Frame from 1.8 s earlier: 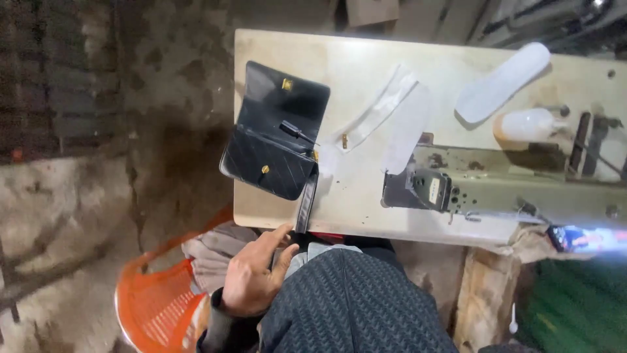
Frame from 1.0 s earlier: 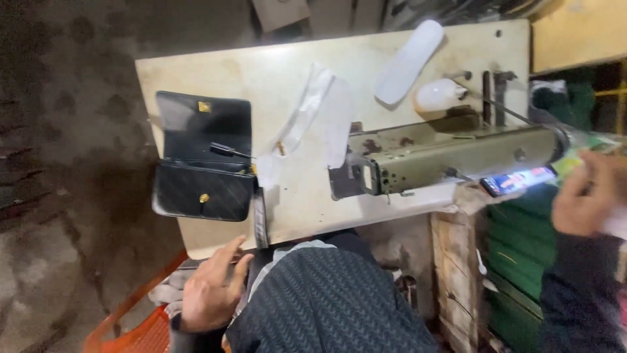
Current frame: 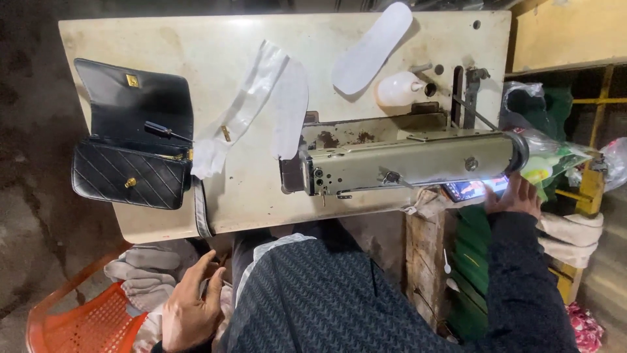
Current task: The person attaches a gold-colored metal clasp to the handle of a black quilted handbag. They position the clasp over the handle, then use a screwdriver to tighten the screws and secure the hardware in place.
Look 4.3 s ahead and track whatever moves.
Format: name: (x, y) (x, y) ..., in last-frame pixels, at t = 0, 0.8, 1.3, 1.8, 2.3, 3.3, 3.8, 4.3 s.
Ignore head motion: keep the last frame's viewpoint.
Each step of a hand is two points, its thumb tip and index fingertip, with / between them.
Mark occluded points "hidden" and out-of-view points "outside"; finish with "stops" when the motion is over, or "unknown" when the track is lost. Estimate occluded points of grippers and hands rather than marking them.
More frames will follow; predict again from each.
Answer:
black quilted handbag: (134, 142) (134, 142) (134, 142) (134, 142) (132, 145) (105, 169) (118, 166) (101, 170)
small blue-handled screwdriver: (165, 132) (165, 132) (165, 132) (165, 132) (164, 138) (149, 180) (156, 181) (144, 189)
left hand: (221, 274)/(213, 251) (234, 270)/(225, 248) (219, 264)/(212, 252) (147, 235)/(141, 235) (96, 203)/(65, 199) (77, 191)/(32, 167) (140, 201)/(61, 181) (123, 211)/(54, 184)
right hand: (485, 189)/(513, 174) (503, 193)/(510, 170) unknown

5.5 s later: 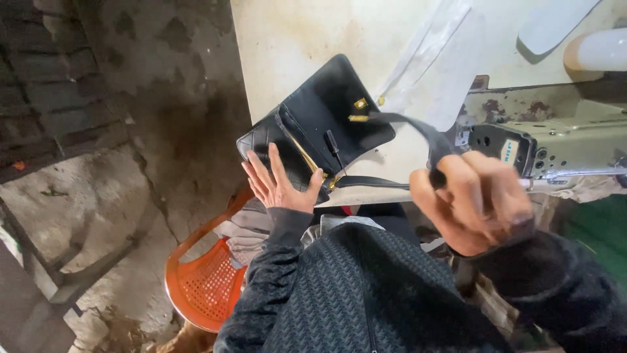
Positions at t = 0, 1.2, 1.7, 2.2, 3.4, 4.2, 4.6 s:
black quilted handbag: (309, 135) (328, 102) (303, 99) (308, 107) (336, 151) (339, 108) (324, 119)
small blue-handled screwdriver: (335, 149) (349, 123) (328, 112) (331, 125) (329, 169) (315, 91) (307, 100)
gold metal handle clasp: (359, 119) (343, 147) (324, 155) (384, 129) (388, 181) (341, 150) (343, 149)
left hand: (318, 168)/(272, 145) (334, 150)/(343, 139) (316, 152)/(319, 138) (312, 138)/(255, 116) (290, 120)/(305, 61) (300, 56)/(314, 59) (299, 104)/(302, 93)
right hand: (447, 181)/(421, 174) (414, 152)/(403, 133) (343, 162)/(327, 138) (375, 137)/(381, 146) (385, 183)/(385, 182) (338, 154)/(323, 164) (339, 150)/(325, 160)

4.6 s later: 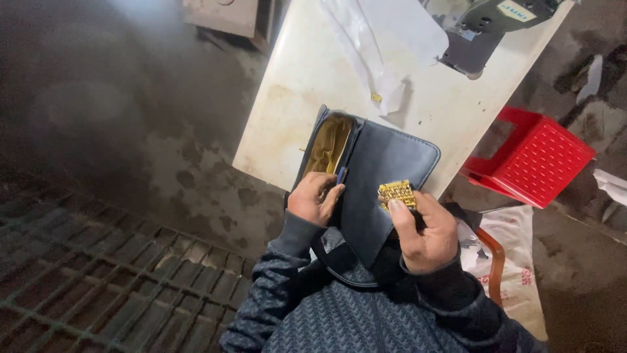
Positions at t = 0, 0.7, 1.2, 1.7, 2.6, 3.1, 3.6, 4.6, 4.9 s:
black quilted handbag: (362, 178) (326, 144) (333, 161) (339, 162) (335, 165) (323, 154) (329, 150) (333, 177) (334, 176)
small blue-handled screwdriver: (340, 179) (284, 99) (279, 101) stops
gold metal handle clasp: (396, 195) (358, 187) (359, 201) (369, 204) (356, 212) (470, 161) (348, 186) (352, 195) (348, 169)
left hand: (339, 187)/(332, 177) (283, 104)/(280, 97) (269, 182)/(263, 180) (269, 202)/(284, 198) (342, 129)/(335, 115) (338, 138)/(341, 123) (317, 176)/(334, 161) (352, 233)/(364, 207) (331, 213)/(343, 207)
right hand: (394, 201)/(396, 214) (353, 191)/(353, 202) (355, 204)/(357, 219) (362, 212)/(362, 222) (353, 223)/(344, 240) (470, 171)/(447, 163) (358, 191)/(325, 191) (326, 199)/(346, 186) (325, 171)/(345, 166)

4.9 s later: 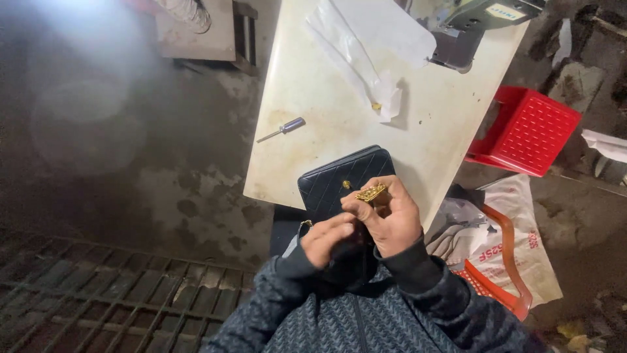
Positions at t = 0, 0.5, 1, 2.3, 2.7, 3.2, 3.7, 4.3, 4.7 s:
black quilted handbag: (347, 193) (347, 193) (347, 193) (347, 193) (342, 185) (358, 170) (326, 166) (306, 160) (305, 164)
gold metal handle clasp: (371, 193) (338, 188) (333, 197) (346, 224) (361, 230) (345, 239) (313, 215) (295, 209) (292, 208)
left hand: (358, 234)/(367, 225) (333, 233)/(336, 192) (313, 227)/(327, 206) (353, 228)/(349, 226) (368, 233)/(358, 234) (346, 235)/(348, 227) (310, 213)/(312, 218) (290, 209)/(294, 213) (289, 216)/(290, 218)
right hand: (350, 199)/(368, 190) (345, 188)/(349, 179) (343, 191)/(342, 190) (410, 206)/(413, 188) (394, 197)/(386, 179) (370, 201)/(385, 198) (337, 195)/(349, 192) (313, 192)/(325, 194) (309, 196)/(319, 200)

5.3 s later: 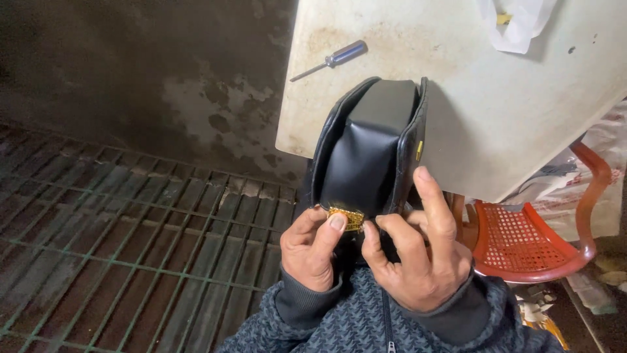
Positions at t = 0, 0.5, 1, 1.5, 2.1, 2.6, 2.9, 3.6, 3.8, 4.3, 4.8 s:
black quilted handbag: (367, 157) (359, 172) (325, 210) (360, 204) (478, 218) (508, 257) (464, 200) (432, 160) (428, 158) (420, 158) (423, 170)
gold metal handle clasp: (346, 219) (357, 217) (369, 217) (383, 217) (396, 211) (388, 209) (389, 207) (381, 213) (384, 212) (383, 212) (399, 206)
left hand: (341, 218)/(341, 218) (355, 217)/(355, 217) (369, 211)/(371, 217) (379, 207)/(372, 228) (392, 204)/(380, 216) (385, 199)/(379, 215) (383, 198)/(377, 216) (363, 204)/(369, 207) (367, 205)/(371, 203) (368, 208)/(380, 207) (382, 216)/(396, 213)
right hand: (372, 220)/(386, 219) (380, 234)/(370, 220) (380, 236)/(381, 220) (411, 254)/(422, 240) (477, 258)/(454, 223) (542, 244)/(518, 234) (439, 242)/(439, 233) (424, 200)/(408, 160) (420, 198)/(398, 176) (415, 198)/(391, 161) (417, 204)/(413, 187)

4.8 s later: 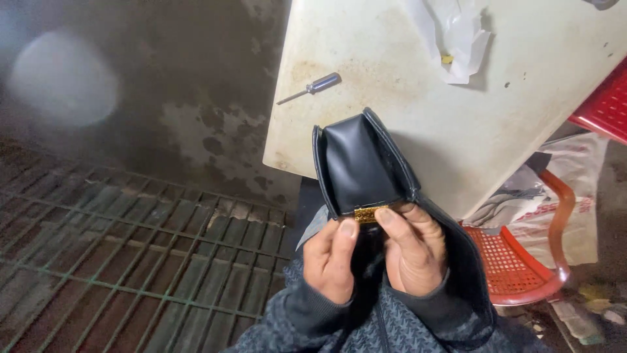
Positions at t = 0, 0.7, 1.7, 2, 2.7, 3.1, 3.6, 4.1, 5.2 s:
black quilted handbag: (362, 169) (374, 172) (390, 171) (389, 167) (392, 160) (390, 159) (387, 152) (377, 152) (386, 141)
gold metal handle clasp: (366, 215) (386, 222) (404, 225) (403, 220) (406, 211) (406, 205) (404, 200) (400, 201) (403, 190)
left hand: (350, 223)/(364, 222) (363, 215)/(370, 204) (382, 220)/(384, 211) (382, 217)/(383, 207) (380, 213)/(384, 201) (390, 203)/(394, 198) (393, 192)/(389, 201) (387, 194)/(386, 201) (393, 180)/(393, 174)
right hand: (382, 214)/(378, 198) (399, 220)/(403, 213) (409, 223)/(424, 219) (410, 218)/(426, 211) (413, 207)/(437, 207) (413, 202)/(440, 205) (431, 208)/(430, 201) (428, 203)/(419, 189) (415, 176)/(407, 168)

